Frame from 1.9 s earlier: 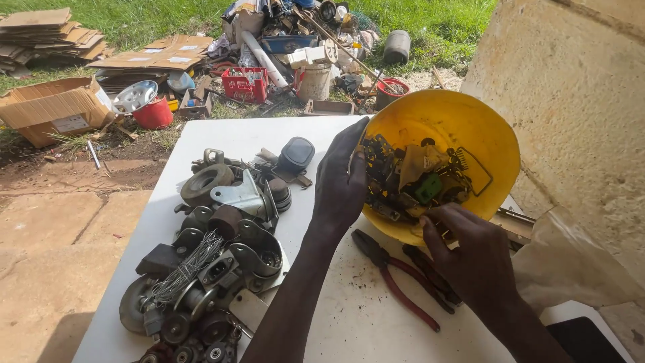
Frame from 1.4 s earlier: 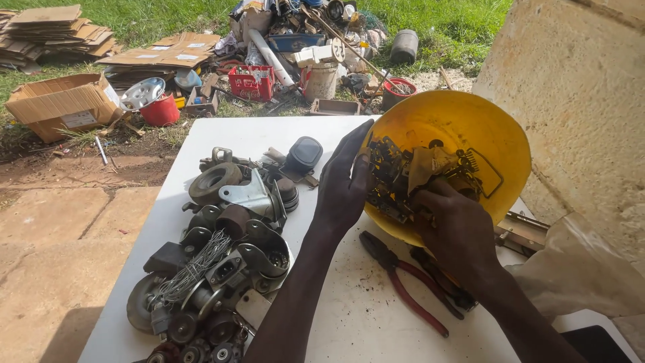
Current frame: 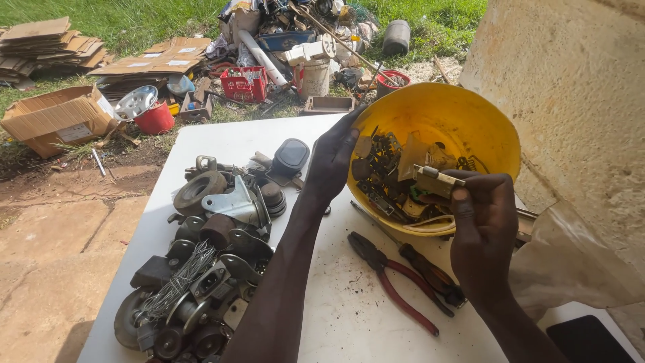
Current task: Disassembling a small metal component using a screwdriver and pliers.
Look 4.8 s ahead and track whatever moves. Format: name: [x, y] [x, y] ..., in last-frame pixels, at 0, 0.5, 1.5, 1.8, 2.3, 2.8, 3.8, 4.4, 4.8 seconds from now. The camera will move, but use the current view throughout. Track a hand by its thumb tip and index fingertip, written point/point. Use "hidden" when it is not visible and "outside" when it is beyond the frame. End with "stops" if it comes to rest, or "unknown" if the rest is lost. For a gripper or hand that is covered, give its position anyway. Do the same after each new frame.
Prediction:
yellow plastic tub of scrap parts: [433, 159] [427, 164] [422, 179] stops
small brass lock component: [437, 183] [453, 176] [306, 265] [315, 265] [307, 267] [307, 265] [374, 279] [383, 276] [383, 275]
black and orange handled screwdriver: [416, 260] [416, 260] [410, 258] [407, 247] [420, 251] [411, 263] [420, 260] [426, 257] [425, 256]
left hand: [355, 131]/[364, 105] [371, 120]/[378, 110] [293, 240]/[319, 236] [291, 240]/[331, 236] [286, 239]/[310, 250] [278, 240]/[315, 239] [371, 295]/[374, 256] [375, 296]/[369, 247] [378, 296]/[371, 249]
right hand: [460, 192]/[463, 189] [480, 183]/[481, 181] [410, 271]/[407, 264] [390, 280]/[390, 268] [421, 268]/[414, 253] [415, 276]/[397, 271] [396, 281]/[390, 272] [405, 276]/[403, 276] [405, 275]/[404, 276]

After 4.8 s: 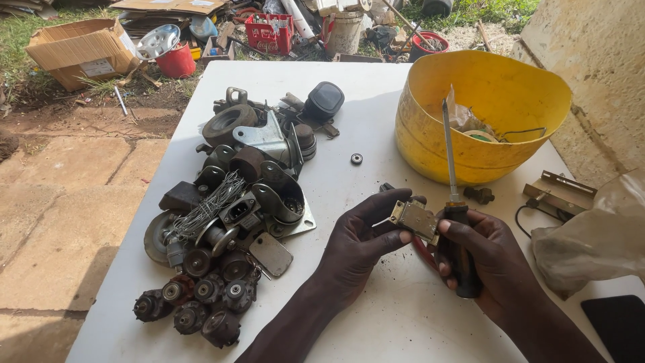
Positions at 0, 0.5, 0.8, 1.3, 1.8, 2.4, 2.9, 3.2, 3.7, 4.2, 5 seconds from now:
small brass lock component: [416, 221] [416, 221] [413, 222] [409, 221] [402, 227] [376, 210] [355, 190] [351, 187] stops
black and orange handled screwdriver: [457, 213] [459, 212] [454, 217] [443, 222] [424, 234] [447, 218] [431, 209] [443, 264] [429, 276] [433, 271] [436, 264]
left hand: [413, 237]/[409, 192] [414, 236]/[410, 202] [412, 235]/[406, 206] [397, 220]/[407, 205] [395, 215]/[408, 215] [362, 194]/[383, 189] [363, 198]/[365, 171] [353, 193]/[366, 179] [361, 197]/[367, 183] [356, 198]/[368, 187] [356, 196]/[368, 186]
right hand: [438, 224]/[436, 226] [440, 223]/[438, 225] [433, 227]/[431, 228] [420, 235]/[428, 237] [412, 251]/[415, 249] [426, 227]/[432, 234] [437, 235]/[426, 197] [465, 276]/[434, 263] [444, 293]/[420, 272] [443, 291]/[428, 268] [443, 292]/[429, 257]

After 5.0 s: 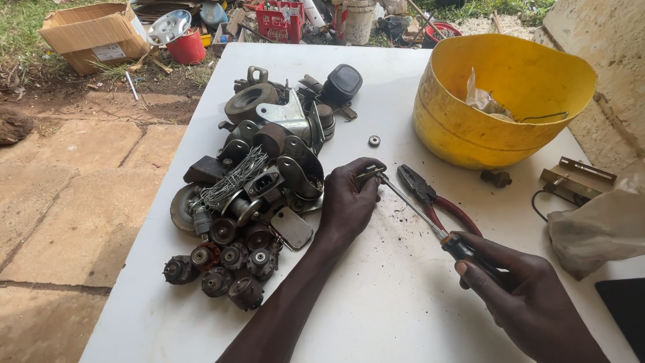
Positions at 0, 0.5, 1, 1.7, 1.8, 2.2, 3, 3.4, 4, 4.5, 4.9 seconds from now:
black and orange handled screwdriver: [453, 245] [454, 241] [453, 245] [452, 244] [450, 243] [453, 242] [461, 233] [453, 219] [467, 215] [470, 206] [470, 210]
right hand: [460, 271]/[447, 238] [460, 261]/[442, 240] [456, 261]/[434, 235] [458, 262]/[438, 236] [456, 262]/[433, 236] [459, 260]/[438, 238] [466, 252]/[454, 207] [485, 222]/[485, 204] [482, 240]/[490, 208] [526, 205]/[518, 193] [537, 188]/[513, 180]

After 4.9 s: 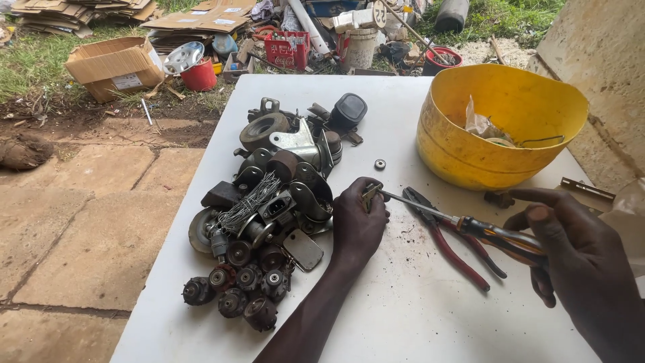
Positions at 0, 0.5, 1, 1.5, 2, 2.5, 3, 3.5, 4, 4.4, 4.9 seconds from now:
small brass lock component: [371, 194] [369, 194] [371, 193] [371, 193] [384, 195] [385, 196] [390, 198] [390, 198] [388, 198] [387, 197] [373, 193]
black and orange handled screwdriver: [471, 227] [470, 225] [470, 239] [461, 222] [415, 184] [416, 184] [417, 192] [416, 192] [417, 191] [416, 190] [437, 202]
left hand: [376, 196]/[382, 191] [375, 195]/[381, 189] [378, 196]/[383, 188] [378, 202]/[381, 182] [383, 204]/[391, 178] [384, 205]/[392, 177] [387, 207]/[396, 180] [386, 209]/[397, 184] [385, 208]/[396, 183] [385, 207]/[396, 183] [377, 204]/[385, 177]
right hand: [531, 205]/[509, 198] [516, 224]/[519, 200] [496, 273]/[486, 251] [440, 238]/[440, 250] [390, 186]/[394, 201] [396, 193]/[398, 187] [398, 195]/[401, 193] [395, 196]/[398, 196] [395, 196]/[393, 193] [399, 196]/[394, 193] [421, 219]/[419, 220]

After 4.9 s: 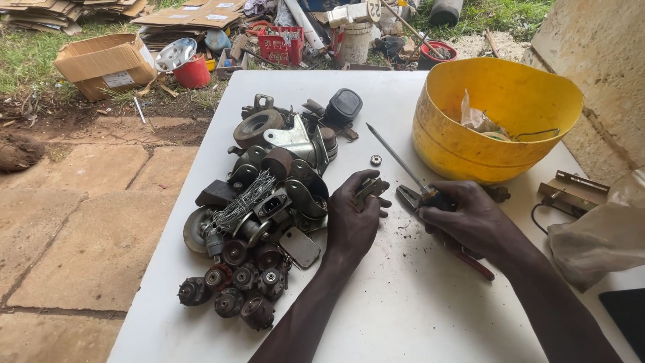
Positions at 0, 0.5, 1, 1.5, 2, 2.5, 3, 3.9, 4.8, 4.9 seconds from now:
small brass lock component: [369, 191] [388, 212] [372, 205] [374, 205] [374, 200] [376, 197] [373, 173] [364, 161] stops
black and orange handled screwdriver: [433, 199] [432, 200] [452, 213] [469, 197] [443, 200] [459, 190] [443, 202] [436, 212] [431, 211] [430, 212]
red-handled pliers: [435, 225] [435, 225] [447, 221] [495, 252] stops
left hand: [373, 201]/[381, 174] [411, 210]/[418, 203] [394, 201]/[398, 202] [399, 201]/[402, 199] [383, 188]/[389, 180] [372, 184]/[383, 180] [379, 182]/[381, 158] [363, 169]/[368, 149] [356, 171]/[368, 157] [356, 171]/[368, 156]
right hand: [417, 216]/[415, 217] [410, 216]/[411, 217] [449, 232]/[447, 205] [442, 207]/[439, 206] [438, 201]/[434, 198] [450, 203]/[452, 181] [436, 221]/[430, 193] [443, 223]/[426, 211] [437, 222]/[420, 211] [436, 223]/[420, 213]

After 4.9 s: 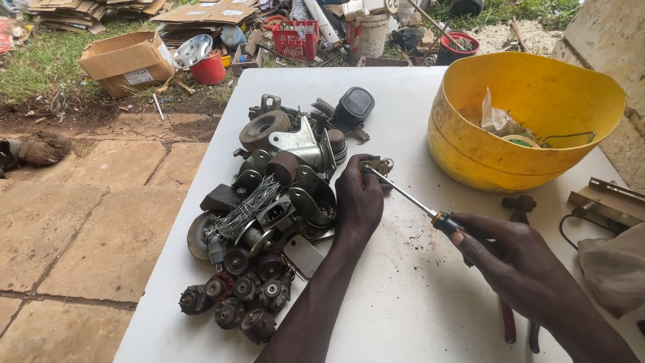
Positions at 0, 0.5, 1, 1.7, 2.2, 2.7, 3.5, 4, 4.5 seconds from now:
black and orange handled screwdriver: [446, 224] [454, 226] [455, 222] [451, 222] [449, 228] [451, 228] [457, 216] [455, 227] [459, 215]
left hand: [367, 177]/[380, 161] [370, 174]/[382, 160] [361, 189]/[378, 160] [365, 175]/[376, 157] [362, 183]/[379, 158] [362, 186]/[378, 161] [367, 177]/[376, 162] stops
right hand: [452, 237]/[435, 224] [459, 235]/[442, 229] [460, 236]/[445, 217] [454, 239]/[440, 219] [456, 233]/[432, 212] [451, 239]/[435, 222] [496, 229]/[461, 210] [474, 264]/[455, 217] [481, 235]/[503, 200]

